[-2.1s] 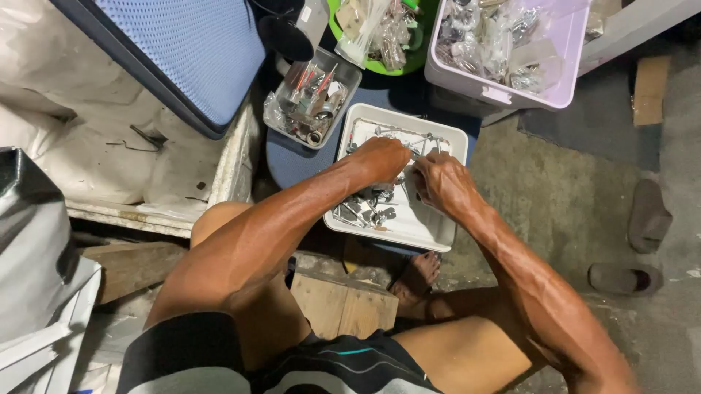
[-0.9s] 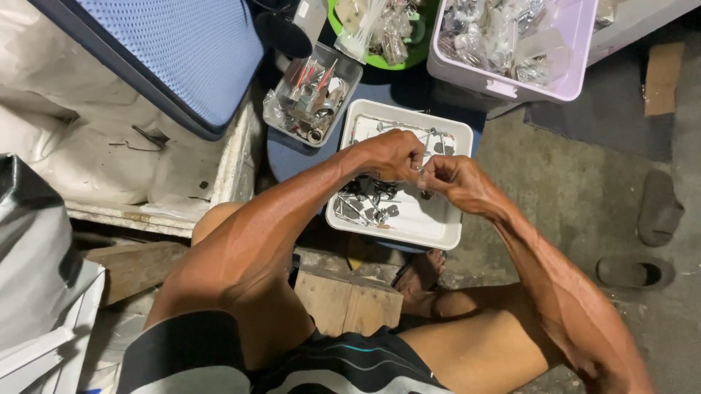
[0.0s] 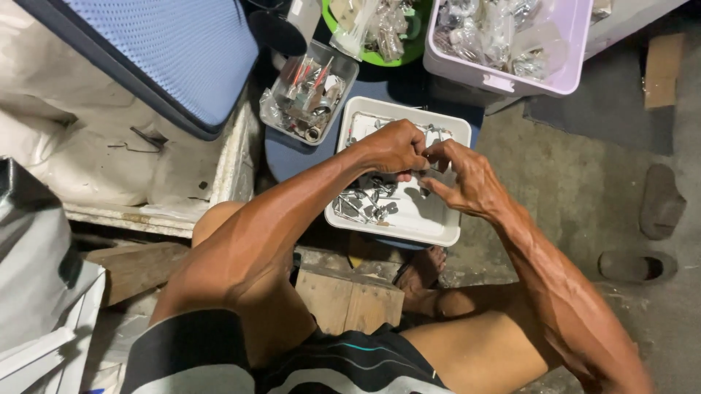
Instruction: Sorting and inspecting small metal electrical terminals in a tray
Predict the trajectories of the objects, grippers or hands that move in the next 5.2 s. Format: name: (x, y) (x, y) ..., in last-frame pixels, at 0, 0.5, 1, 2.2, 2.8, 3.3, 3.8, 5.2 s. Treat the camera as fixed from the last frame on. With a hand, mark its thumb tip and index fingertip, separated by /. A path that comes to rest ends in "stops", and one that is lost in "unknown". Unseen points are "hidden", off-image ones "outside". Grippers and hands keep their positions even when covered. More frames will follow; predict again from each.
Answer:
metal nail with round head: (423, 167) (428, 150) (420, 169) hidden hidden hidden hidden hidden
metal nail with round head: hidden hidden hidden (424, 151) (425, 156) (423, 168) hidden hidden
left hand: (422, 165)/(422, 166) (421, 147)/(418, 146) (419, 164)/(413, 167) (406, 157)/(408, 161) (408, 157)/(409, 162) (413, 167)/(410, 164) (375, 174)/(369, 165) (410, 164)/(403, 169)
right hand: (427, 181)/(428, 159) (417, 194)/(417, 178) (433, 177)/(430, 178) (433, 165)/(427, 160) (427, 164)/(428, 150) (425, 177)/(431, 168) (423, 171)/(426, 160) (443, 165)/(438, 155)

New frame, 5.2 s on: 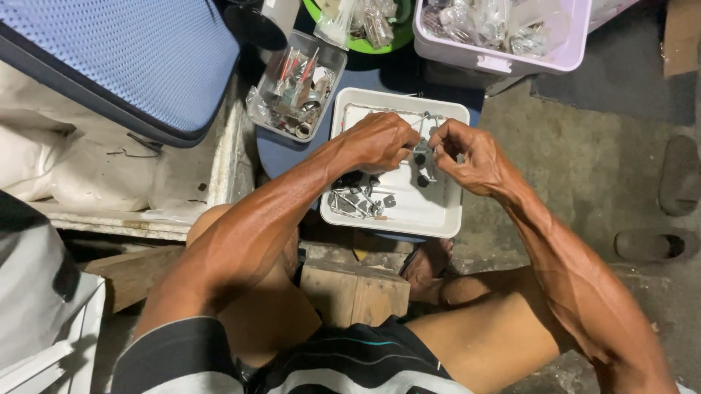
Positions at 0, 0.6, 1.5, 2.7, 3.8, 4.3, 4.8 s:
left hand: (405, 154)/(399, 160) (419, 152)/(423, 143) (374, 138)/(365, 134) (401, 156)/(393, 165) (365, 154)/(359, 146) (393, 163)/(401, 162) (402, 156)/(400, 163)
right hand: (439, 154)/(434, 144) (441, 148)/(436, 141) (389, 176)/(376, 171) (429, 148)/(426, 133) (403, 178)/(398, 170) (414, 170)/(412, 164) (419, 160)/(415, 147)

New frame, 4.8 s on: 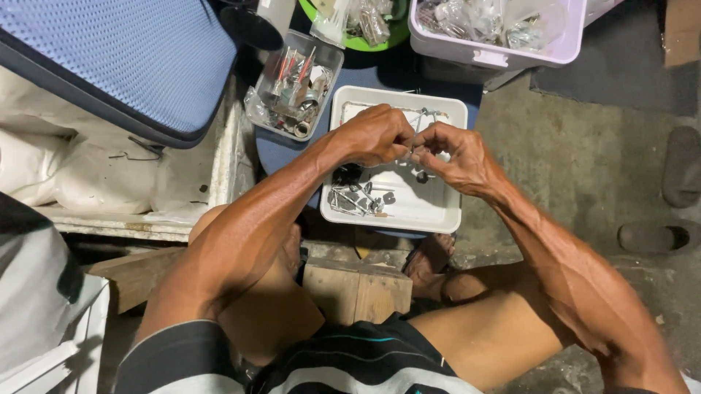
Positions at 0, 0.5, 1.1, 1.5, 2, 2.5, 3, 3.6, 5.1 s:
metal nail with round head: hidden hidden hidden (406, 154) (417, 144) (416, 144) hidden hidden hidden
left hand: (400, 153)/(398, 160) (403, 147)/(403, 149) (370, 160)/(366, 154) (385, 152)/(381, 155) (408, 143)/(408, 141) (413, 143)/(412, 130) (362, 153)/(359, 151) (366, 136)/(358, 136) (415, 154)/(401, 145)
right hand: (417, 156)/(412, 143) (420, 152)/(420, 141) (387, 193)/(386, 186) (414, 163)/(414, 157) (424, 149)/(423, 149) (418, 151)/(422, 140) (419, 163)/(426, 151) (391, 204)/(383, 194) (412, 157)/(417, 149)

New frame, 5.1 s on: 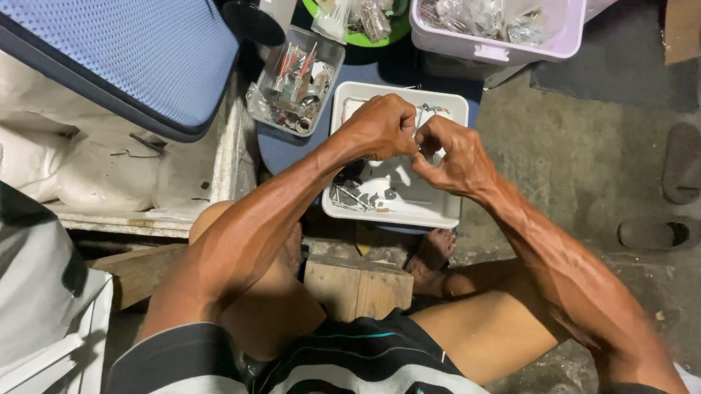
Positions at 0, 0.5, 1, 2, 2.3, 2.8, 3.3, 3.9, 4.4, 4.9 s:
metal nail with round head: hidden hidden hidden hidden (404, 144) (408, 143) (420, 128) (428, 139) hidden hidden
left hand: (417, 149)/(404, 141) (363, 149)/(357, 141) (337, 141)/(337, 141) (350, 131)/(353, 137) (385, 142)/(389, 146) (390, 137)/(388, 143) (415, 133)/(414, 129) (363, 153)/(360, 147) (360, 132)/(355, 134) (359, 122)/(356, 125)
right hand: (415, 152)/(420, 144) (421, 164)/(421, 155) (418, 167)/(419, 155) (370, 187)/(364, 180) (404, 154)/(400, 139) (416, 150)/(414, 141) (420, 138)/(423, 127) (433, 138)/(427, 131) (413, 160)/(406, 152) (379, 154)/(369, 147)

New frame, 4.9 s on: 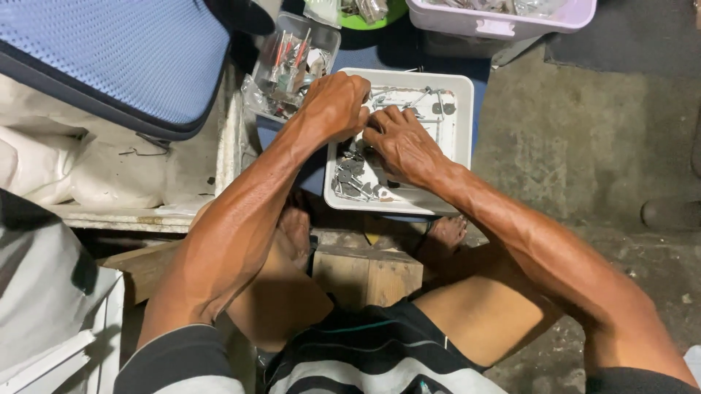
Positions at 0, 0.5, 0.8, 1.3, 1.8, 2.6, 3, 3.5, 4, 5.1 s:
left hand: (358, 111)/(355, 113) (365, 124)/(359, 118) (383, 123)/(392, 127) (391, 117)/(395, 130) (392, 135)/(389, 146) (405, 123)/(404, 124) (375, 118)/(380, 111) (354, 121)/(351, 122) (358, 152)/(357, 143) (379, 121)/(380, 128)
right hand: (380, 143)/(369, 136) (383, 158)/(377, 153) (408, 133)/(398, 121) (423, 115)/(420, 101) (411, 139)/(406, 127) (409, 129)/(415, 120) (415, 128)/(429, 127) (413, 154)/(406, 123) (419, 188)/(407, 187) (403, 196)/(396, 182)

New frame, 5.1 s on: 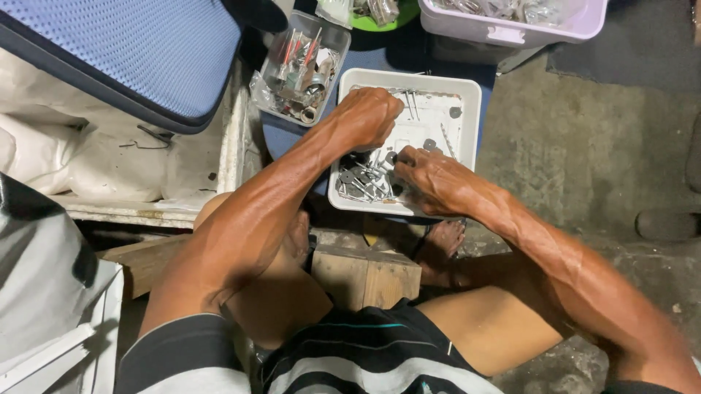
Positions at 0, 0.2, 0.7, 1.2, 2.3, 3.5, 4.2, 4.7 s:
metal nail with round head: hidden hidden hidden (420, 130) (433, 113) (450, 111) (466, 109) (453, 120)
small black washer: hidden hidden hidden hidden (424, 126) hidden hidden (438, 114)
left hand: (384, 122)/(385, 128) (391, 127)/(384, 128) (381, 122)/(373, 126) (411, 143)/(407, 137) (419, 126)/(419, 125) (410, 137)/(416, 140) (433, 131)/(428, 139) (427, 115)/(432, 114)
right hand: (407, 198)/(399, 183) (429, 184)/(414, 166) (404, 161)/(397, 157) (427, 141)/(430, 142) (433, 117)/(429, 103) (455, 118)/(446, 106) (471, 113)/(464, 104) (460, 128)/(451, 118)

